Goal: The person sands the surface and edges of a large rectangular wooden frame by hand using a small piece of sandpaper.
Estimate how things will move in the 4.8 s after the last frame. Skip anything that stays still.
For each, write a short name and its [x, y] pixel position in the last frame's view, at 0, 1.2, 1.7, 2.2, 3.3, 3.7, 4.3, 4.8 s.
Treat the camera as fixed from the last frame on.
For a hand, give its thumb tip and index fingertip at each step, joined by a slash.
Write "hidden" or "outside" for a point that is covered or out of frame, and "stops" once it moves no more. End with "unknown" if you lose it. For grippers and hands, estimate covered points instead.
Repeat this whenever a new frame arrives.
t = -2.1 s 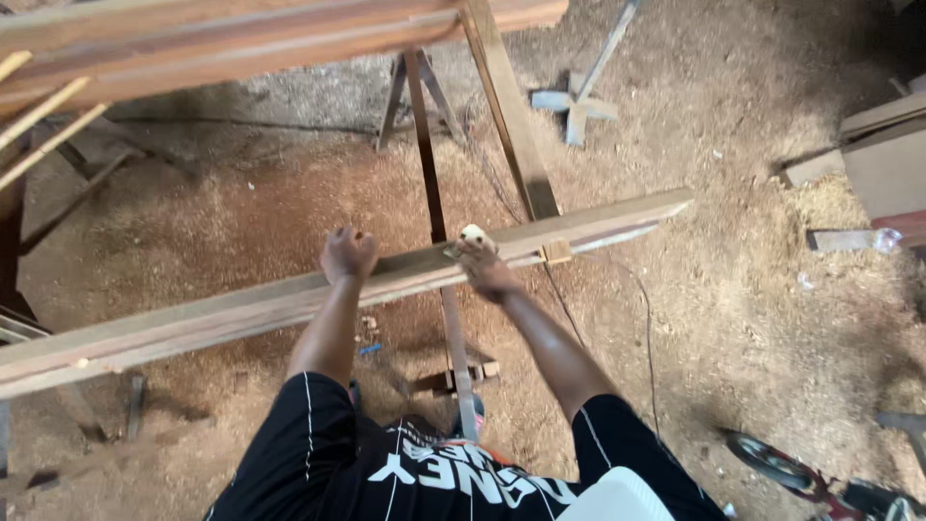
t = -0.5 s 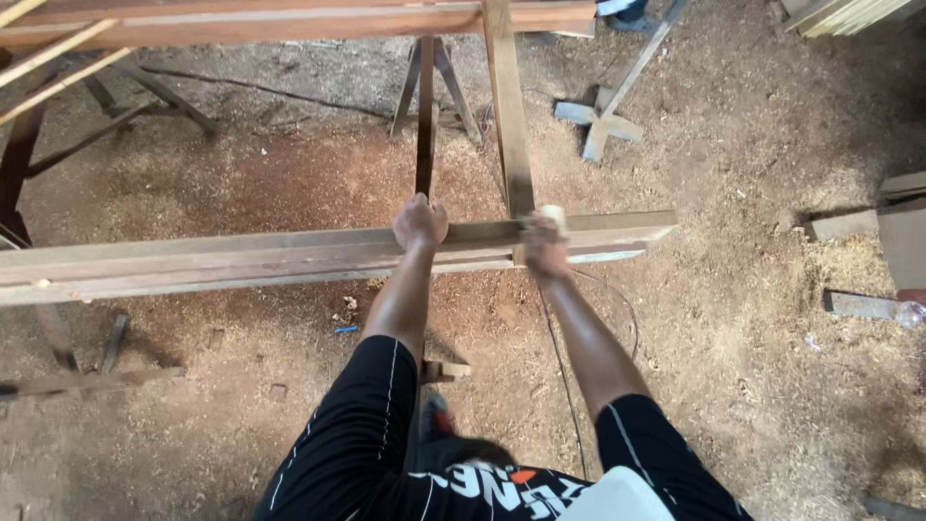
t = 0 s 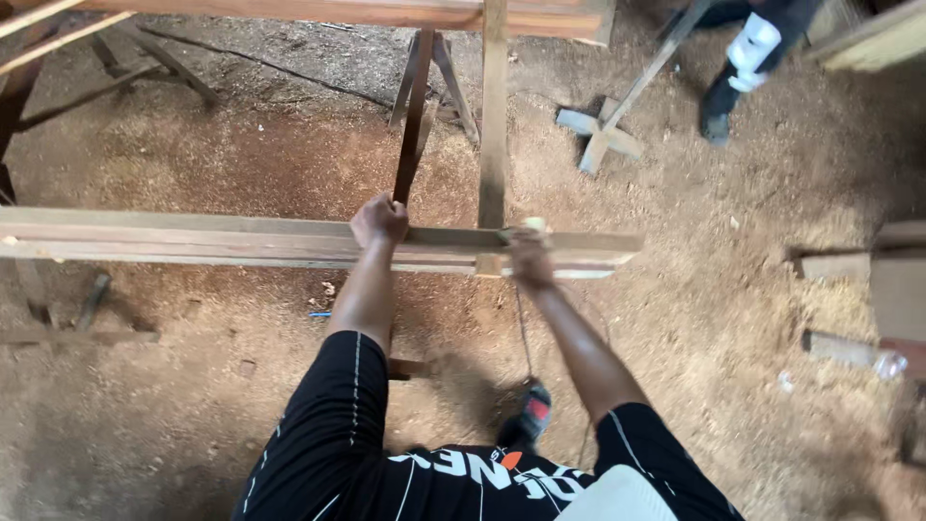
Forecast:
small piece of pale sandpaper: [528, 232] [558, 237] [567, 242] [587, 244] [592, 249] [620, 244] [614, 249] [602, 121]
left hand: [396, 205]/[391, 215] [388, 209]/[384, 220] [381, 207]/[374, 211] [467, 255]/[434, 258] [575, 240]/[542, 244] [585, 241]/[547, 241] [593, 233]/[547, 235] [586, 213]/[547, 232]
right hand: [513, 244]/[502, 237] [558, 256]/[546, 247] [577, 260]/[566, 261] [598, 261]/[579, 259] [612, 256]/[588, 257] [641, 259]/[621, 259] [639, 252]/[621, 263] [616, 132]/[604, 145]

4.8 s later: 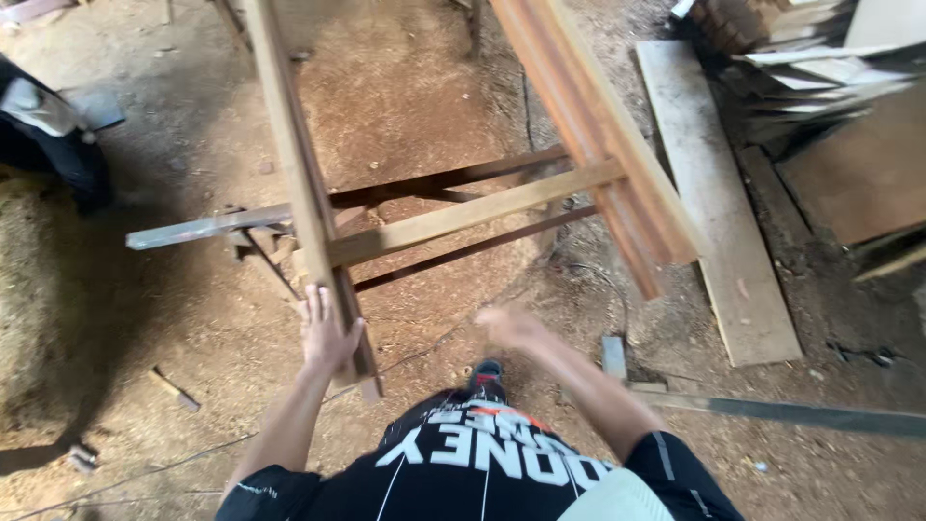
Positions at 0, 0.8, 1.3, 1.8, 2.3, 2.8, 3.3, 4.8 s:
small piece of pale sandpaper: [492, 309] [694, 231] [683, 225] [691, 236] [684, 225] [684, 210] [684, 196] [679, 198]
left hand: [362, 317]/[321, 282] [481, 301]/[463, 270] [540, 294]/[520, 272] [501, 317]/[476, 298] [568, 243]/[554, 217] [639, 226]/[631, 201] [659, 197]/[652, 171] [660, 180]/[650, 167]
right hand: [493, 332]/[473, 325] [680, 238]/[684, 233] [674, 238]/[675, 226] [688, 245]/[685, 233] [682, 236]/[677, 226] [682, 230]/[678, 216] [682, 222]/[676, 213] [683, 226]/[669, 206]

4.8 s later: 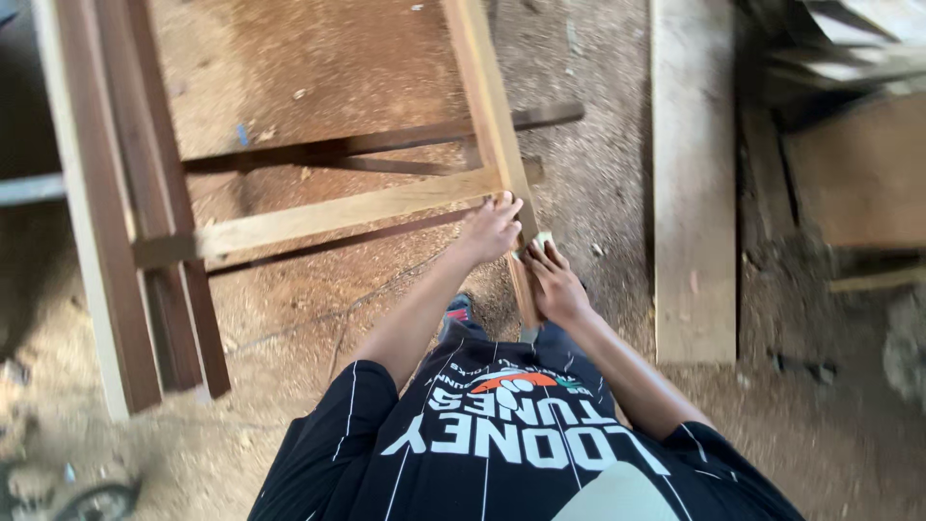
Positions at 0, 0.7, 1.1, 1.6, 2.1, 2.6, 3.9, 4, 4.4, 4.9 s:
small piece of pale sandpaper: [540, 243] [527, 239] [531, 243] [537, 205] [527, 163] [521, 142] [511, 133] [514, 105] [503, 59] [481, 39]
left hand: [516, 221]/[516, 196] [523, 289]/[508, 280] [529, 282]/[515, 279] [524, 274]/[527, 285] [524, 273]/[524, 281] [521, 274]/[522, 282] [505, 196]/[481, 210] [499, 170]/[476, 183] [482, 145]/[474, 166] [484, 151]/[486, 171]
right hand: [537, 279]/[525, 251] [538, 260]/[521, 247] [539, 254]/[522, 248] [540, 226]/[535, 229] [535, 188]/[517, 186] [530, 157]/[522, 162] [527, 144]/[515, 152] [527, 108]/[518, 122] [514, 67]/[503, 80] [492, 46]/[489, 57]

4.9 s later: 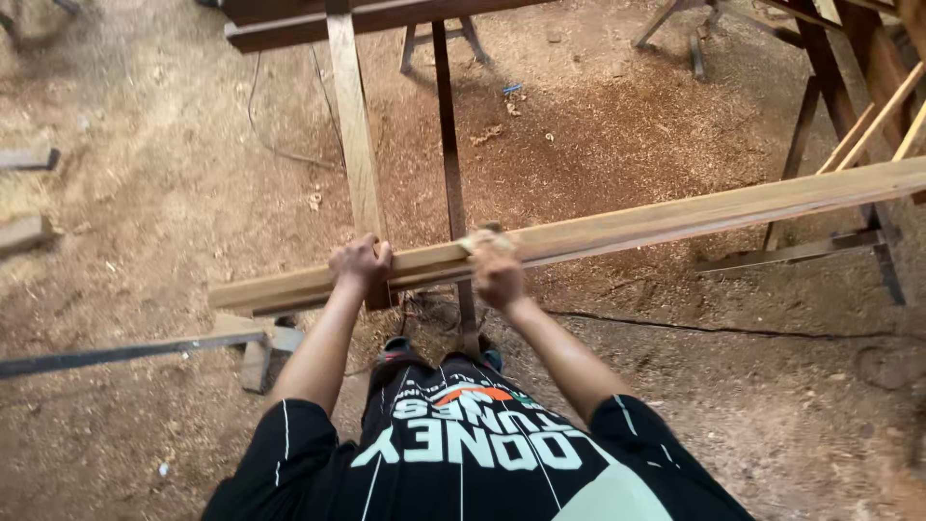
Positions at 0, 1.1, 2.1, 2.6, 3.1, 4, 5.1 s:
small piece of pale sandpaper: [486, 242] [488, 240] [478, 243] [486, 237] [495, 235] [471, 235] [518, 229]
left hand: [383, 244]/[373, 250] [383, 243]/[376, 254] [382, 243]/[377, 250] [426, 226]/[427, 232] [424, 232]/[422, 240] [426, 229]/[427, 241] [481, 215]/[480, 213]
right hand: [476, 250]/[474, 252] [473, 253]/[473, 241] [465, 262]/[462, 246] [481, 260]/[470, 245] [492, 260]/[476, 245] [469, 253]/[457, 243] [525, 252]/[503, 238]

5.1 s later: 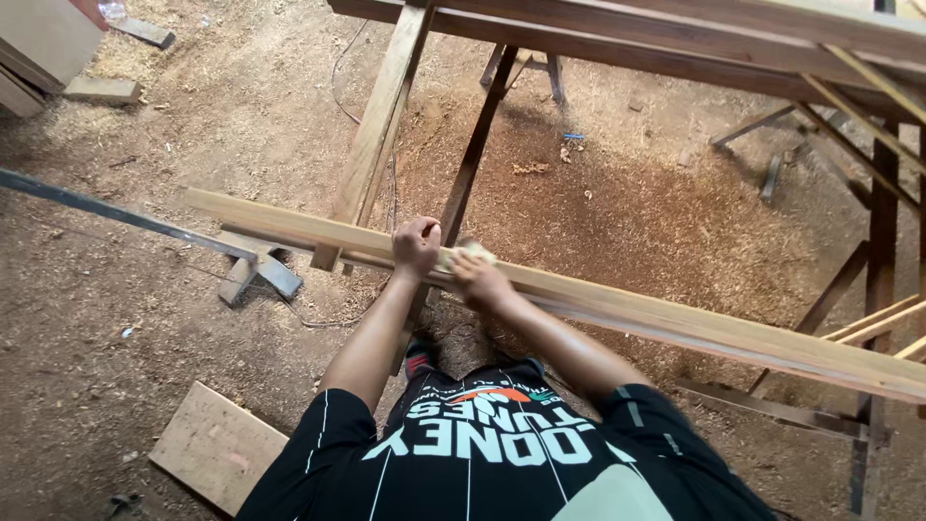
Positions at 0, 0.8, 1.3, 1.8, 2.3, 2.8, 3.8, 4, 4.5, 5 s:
small piece of pale sandpaper: [467, 256] [509, 264] [524, 266] [530, 265] [534, 271] [548, 276] [594, 285] [571, 278] [604, 284] [615, 288]
left hand: [434, 228]/[436, 227] [470, 233]/[467, 238] [467, 230]/[467, 238] [471, 234]/[470, 243] [475, 236]/[471, 242] [479, 236]/[474, 243] [533, 276]/[530, 270] [548, 271]/[545, 265] [581, 268]/[575, 261] [574, 254]/[568, 253]
right hand: [465, 280]/[450, 258] [506, 288]/[493, 268] [511, 288]/[503, 268] [525, 292]/[511, 268] [522, 284]/[512, 267] [538, 294]/[527, 274] [574, 309]/[568, 285] [557, 295]/[550, 282] [592, 305]/[581, 295] [605, 307]/[593, 290]

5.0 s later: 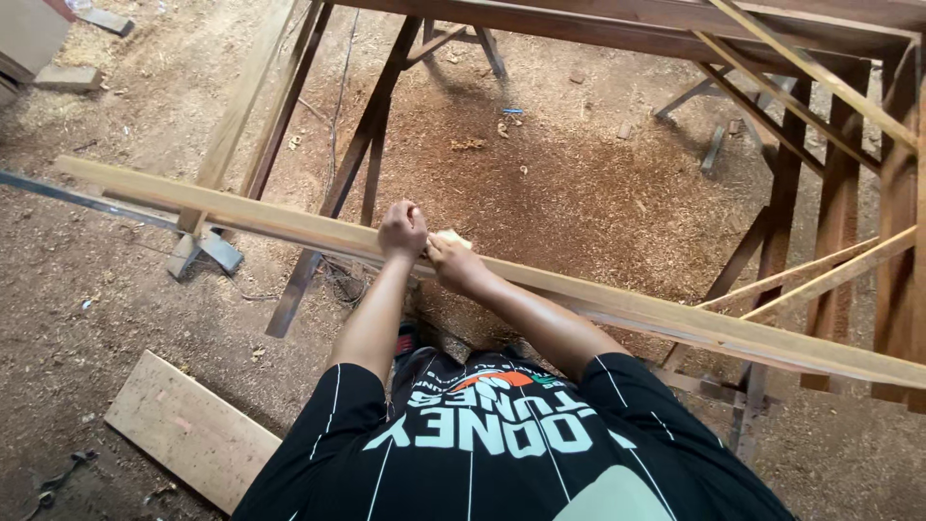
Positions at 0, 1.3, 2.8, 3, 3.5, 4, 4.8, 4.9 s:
small piece of pale sandpaper: [450, 242] [504, 267] [556, 281] [535, 259] [548, 261] [578, 268] [641, 299] [651, 299]
left hand: [413, 209]/[412, 210] [431, 221]/[429, 220] [508, 235]/[502, 232] [507, 233]/[500, 231] [507, 230]/[501, 233] [541, 236]/[538, 233] [547, 246]/[543, 251] [546, 246]/[541, 251]
right hand: [438, 260]/[429, 244] [489, 289]/[479, 266] [547, 301]/[535, 277] [521, 275]/[517, 258] [531, 277]/[529, 265] [565, 282]/[560, 275] [623, 315]/[617, 296] [633, 316]/[627, 297]

